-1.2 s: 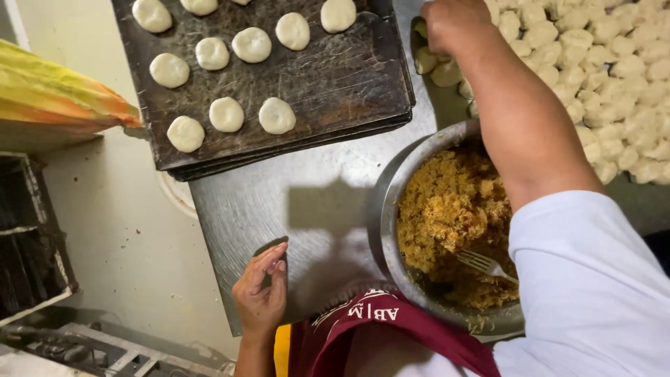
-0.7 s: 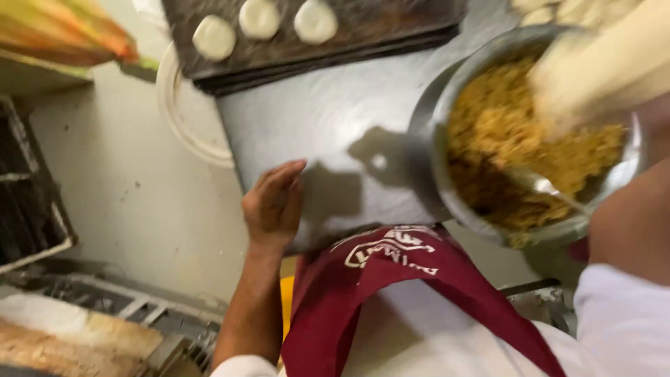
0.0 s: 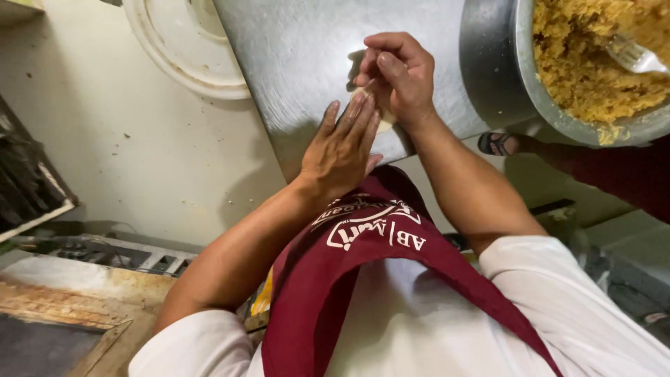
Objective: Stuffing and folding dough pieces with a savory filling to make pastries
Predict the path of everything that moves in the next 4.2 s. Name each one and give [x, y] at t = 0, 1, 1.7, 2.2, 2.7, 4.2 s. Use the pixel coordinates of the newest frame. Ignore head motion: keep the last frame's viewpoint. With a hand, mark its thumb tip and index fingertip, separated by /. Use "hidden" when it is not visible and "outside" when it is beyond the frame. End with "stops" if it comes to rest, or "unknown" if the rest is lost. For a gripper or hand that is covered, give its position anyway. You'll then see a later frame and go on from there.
dough piece: [375, 111] [346, 125] [484, 67] [512, 66] [427, 89] [389, 110]
metal fork: [644, 60] [548, 77] [609, 77] [660, 60] stops
left hand: [380, 154]/[379, 108] [367, 105]/[375, 105] [555, 33]/[553, 37] [605, 52]/[610, 15] [438, 125]/[430, 46] [307, 108]/[317, 93]
right hand: [377, 54]/[364, 44] [598, 113]/[595, 119] outside outside [473, 96]/[477, 71] [385, 109]/[376, 79]

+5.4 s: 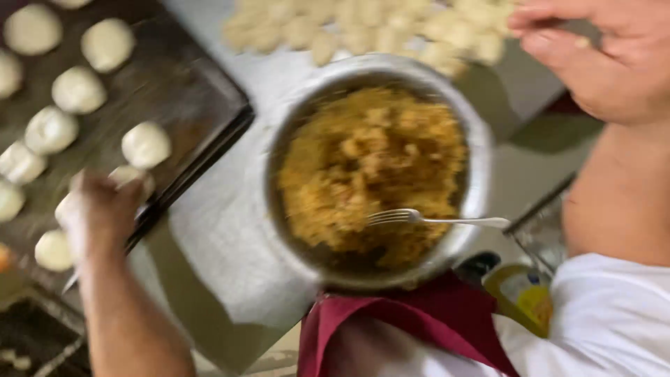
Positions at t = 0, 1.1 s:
left hand: [144, 180]/[114, 189] [188, 361]/[171, 354]
right hand: [528, 33]/[523, 22] [257, 352]/[260, 345]

